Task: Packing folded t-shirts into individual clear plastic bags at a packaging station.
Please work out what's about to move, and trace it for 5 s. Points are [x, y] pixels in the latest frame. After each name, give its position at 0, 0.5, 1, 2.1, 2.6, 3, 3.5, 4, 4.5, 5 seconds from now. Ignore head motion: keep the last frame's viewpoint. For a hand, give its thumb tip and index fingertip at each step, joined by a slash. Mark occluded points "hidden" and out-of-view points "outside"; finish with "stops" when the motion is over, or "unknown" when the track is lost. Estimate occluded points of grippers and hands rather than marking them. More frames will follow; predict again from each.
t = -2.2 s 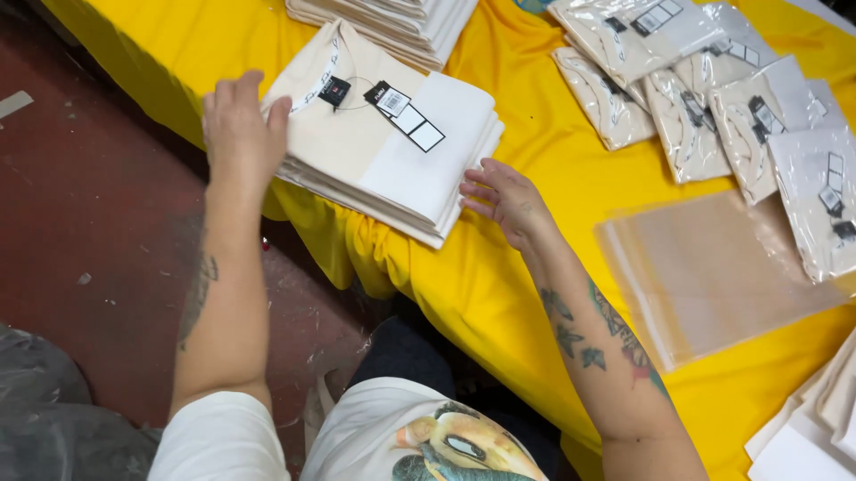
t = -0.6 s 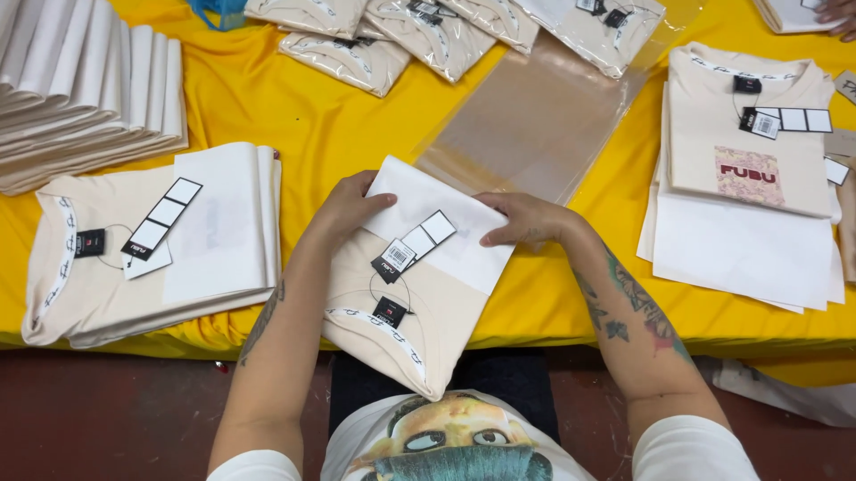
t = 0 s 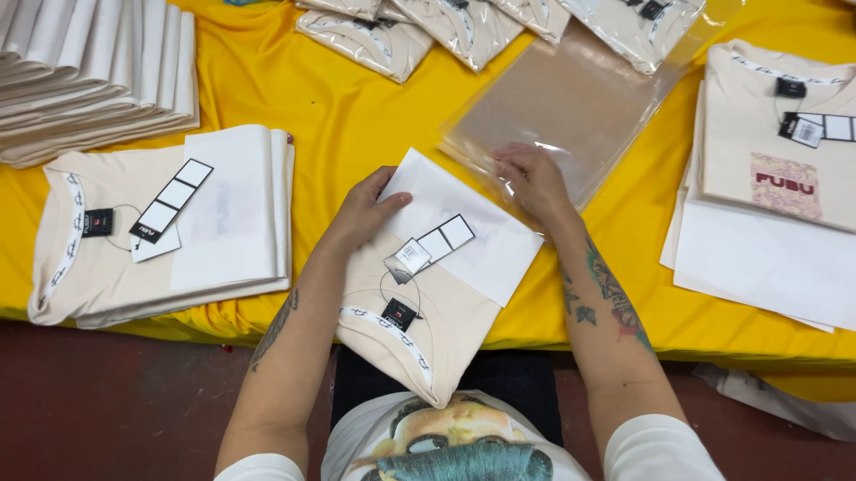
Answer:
folded cream t-shirt with tags and white paper: [428, 271] [442, 273] [446, 275] [460, 281] stops
clear plastic bag: [562, 118] [554, 129] [560, 129] [559, 137] [557, 136] [552, 139] [557, 136] [551, 136] [550, 130] [547, 138]
left hand: [410, 196]/[405, 173] [411, 196]/[409, 173] [416, 200]/[409, 173] [528, 125]/[529, 132] [514, 120]/[516, 136] [492, 129]/[484, 131] [477, 146]/[481, 109] [521, 124]/[520, 132] [531, 126]/[515, 125] [503, 131]/[484, 95]
right hand: [495, 166]/[494, 171] [515, 151]/[502, 154] [538, 141]/[536, 145] [571, 131]/[560, 138] [586, 125]/[571, 136] [511, 166]/[514, 158] [594, 122]/[581, 129] [578, 130]/[567, 141] [586, 122]/[577, 129] [600, 116]/[587, 125]

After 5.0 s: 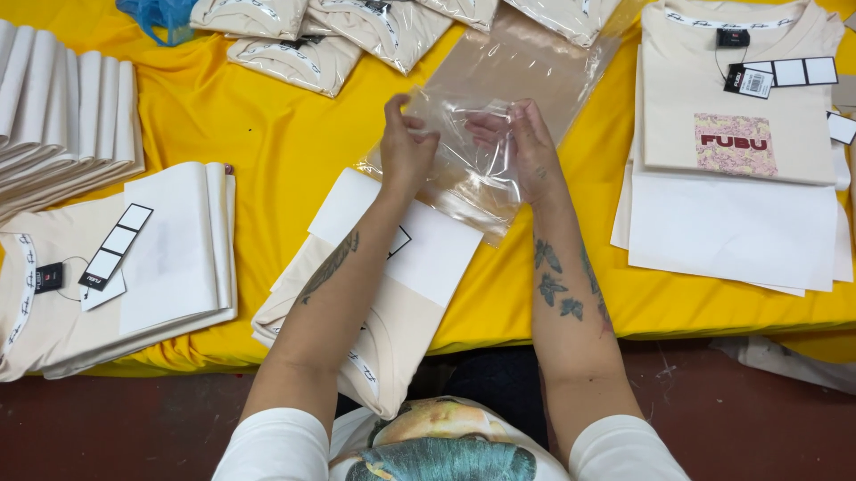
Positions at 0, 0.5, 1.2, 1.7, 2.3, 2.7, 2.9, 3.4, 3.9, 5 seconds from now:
folded cream t-shirt with tags and white paper: [385, 289] [381, 292] [374, 277] [426, 277] [420, 281] [410, 295] [400, 300] [387, 313] [383, 303] [381, 300]
clear plastic bag: [481, 134] [487, 132] [436, 131] [407, 136] [446, 127] [412, 144] [391, 148] [379, 180] [371, 172] [336, 182]
left hand: [435, 133]/[409, 100] [432, 118]/[429, 94] [353, 161]/[350, 161] [356, 215]/[354, 208] [391, 155]/[397, 159] [390, 202]/[393, 200] [400, 202]/[413, 183] [432, 227]/[457, 199] [340, 214]/[358, 200] [318, 272]/[313, 266]
right hand: [516, 105]/[508, 116] [393, 259]/[402, 218] [435, 227]/[452, 205] [477, 213]/[482, 186] [485, 191]/[489, 171] [463, 239]/[465, 220] [442, 243]/[446, 217] [411, 241]/[435, 184] [434, 231]/[444, 220] [459, 234]/[468, 214]

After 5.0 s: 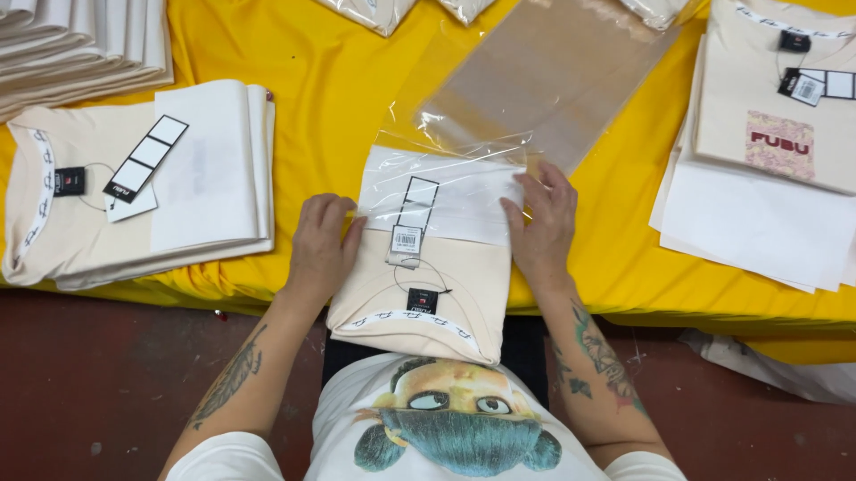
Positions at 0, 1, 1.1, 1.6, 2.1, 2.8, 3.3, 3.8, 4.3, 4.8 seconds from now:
folded cream t-shirt with tags and white paper: [428, 251] [415, 246] [419, 250] [437, 204] [437, 206] [432, 206] [431, 205] [430, 207] [436, 199] [437, 205]
clear plastic bag: [455, 114] [429, 114] [429, 114] [429, 114] [458, 93] [465, 96] [464, 94] [467, 100] [455, 118] [446, 135]
left hand: [360, 216]/[357, 209] [349, 263]/[314, 215] [343, 265]/[305, 218] [406, 192]/[413, 162] [482, 172]/[485, 164] [502, 174]/[503, 167] [496, 167]/[499, 161] [506, 171]/[517, 163] [453, 197]/[465, 186] [426, 202]/[427, 193]
right hand: [509, 197]/[524, 177] [507, 254]/[529, 221] [504, 257]/[511, 234] [496, 205]/[504, 188] [499, 206]/[517, 173] [514, 174]/[499, 180] [506, 181]/[495, 174] [498, 182]/[494, 173] [504, 187]/[514, 175] [491, 223]/[513, 203]

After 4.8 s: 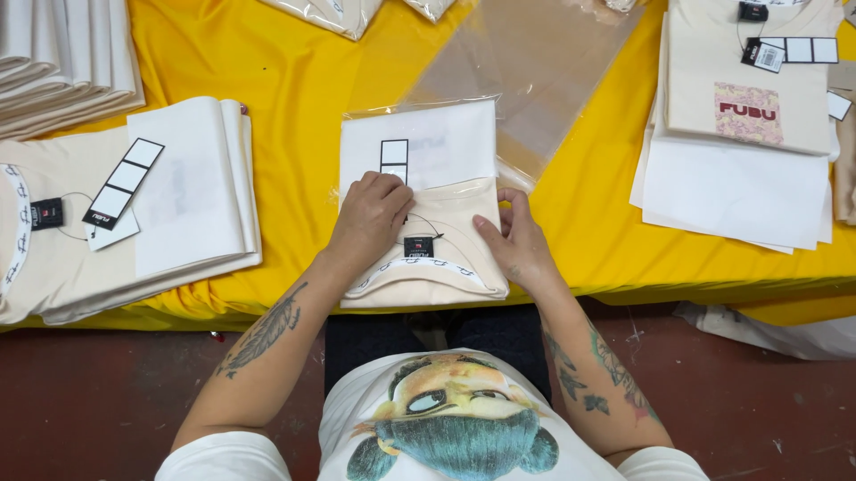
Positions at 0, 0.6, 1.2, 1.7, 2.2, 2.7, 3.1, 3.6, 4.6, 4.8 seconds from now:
folded cream t-shirt with tags and white paper: [421, 204] [419, 194] [453, 166] [437, 170] [450, 160] [445, 153] [410, 133] [387, 136] [379, 141] [381, 144]
clear plastic bag: [420, 134] [422, 132] [461, 126] [433, 156] [461, 173] [454, 176] [397, 173] [392, 163] [360, 163] [365, 170]
left hand: [411, 202]/[411, 194] [401, 209]/[404, 208] [398, 210]/[388, 215] [430, 307]/[434, 284] [428, 238]/[435, 238] [407, 197]/[428, 186] [349, 170]/[358, 159] [458, 210]/[454, 165] [376, 241]/[358, 207] [378, 255]/[367, 231]
right hand: [476, 217]/[496, 195] [475, 207]/[483, 198] [501, 190]/[508, 178] [485, 221]/[489, 220] [440, 272]/[440, 269] [420, 328]/[430, 333] [395, 337]/[409, 353] [372, 362]/[381, 360] [381, 189]/[381, 164] [379, 195]/[376, 169]

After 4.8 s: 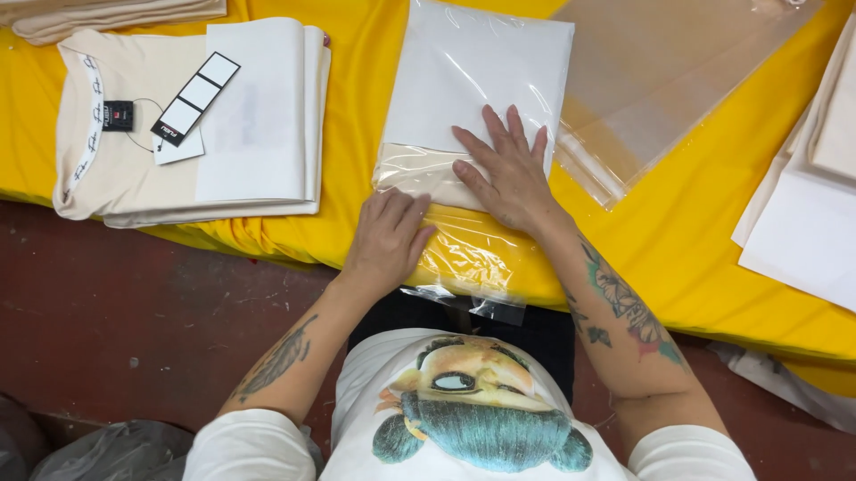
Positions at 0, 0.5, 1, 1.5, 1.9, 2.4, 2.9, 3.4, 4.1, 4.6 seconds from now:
folded cream t-shirt with tags and white paper: [475, 111] [478, 80] stops
clear plastic bag: [471, 147] [457, 135] [462, 125] [462, 138] [461, 138] [462, 134] [460, 133] [463, 99] [462, 108] [467, 114]
thin adhesive liner strip: hidden hidden hidden hidden hidden hidden hidden [456, 231] [395, 316] hidden
left hand: [437, 228]/[430, 200] [415, 219]/[425, 204] [418, 235]/[426, 222] [427, 230]/[423, 236] [413, 238]/[419, 225] [421, 233]/[421, 237] [430, 233]/[426, 237] [424, 234]/[424, 240] [354, 323]/[361, 316] [364, 250]/[377, 227]
right hand: [454, 165]/[455, 135] [435, 197]/[424, 138] [438, 212]/[423, 143] [439, 212]/[423, 142] [439, 211]/[424, 141] [438, 211]/[424, 141] [437, 212]/[423, 142] [432, 212]/[426, 146] [442, 196]/[430, 135] [534, 195]/[526, 192]

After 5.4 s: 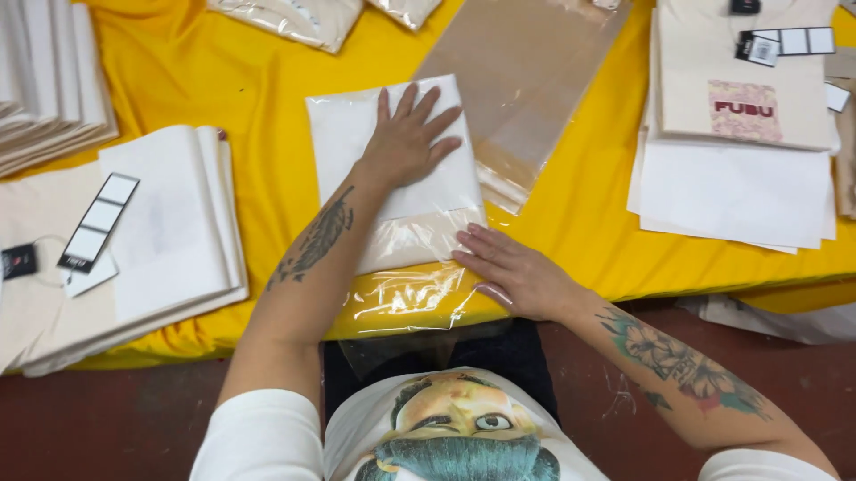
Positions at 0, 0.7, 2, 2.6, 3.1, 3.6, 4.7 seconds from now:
folded cream t-shirt with tags and white paper: [397, 174] [335, 190] [377, 160] [377, 160] [377, 160] [390, 152] outside
clear plastic bag: [401, 207] [394, 199] [390, 178] [407, 155] [407, 147] [392, 160] outside
left hand: [464, 133]/[460, 109] [316, 312]/[342, 286] [422, 307]/[422, 292] [425, 218]/[415, 186] [415, 213]/[401, 179] [369, 247]/[350, 186] [359, 190]/[353, 168]
right hand: [473, 284]/[453, 257] [483, 275]/[455, 257] [479, 185]/[477, 200] [492, 175]/[493, 194] [406, 223]/[412, 197] [450, 151]/[467, 123] [444, 110]/[450, 80]

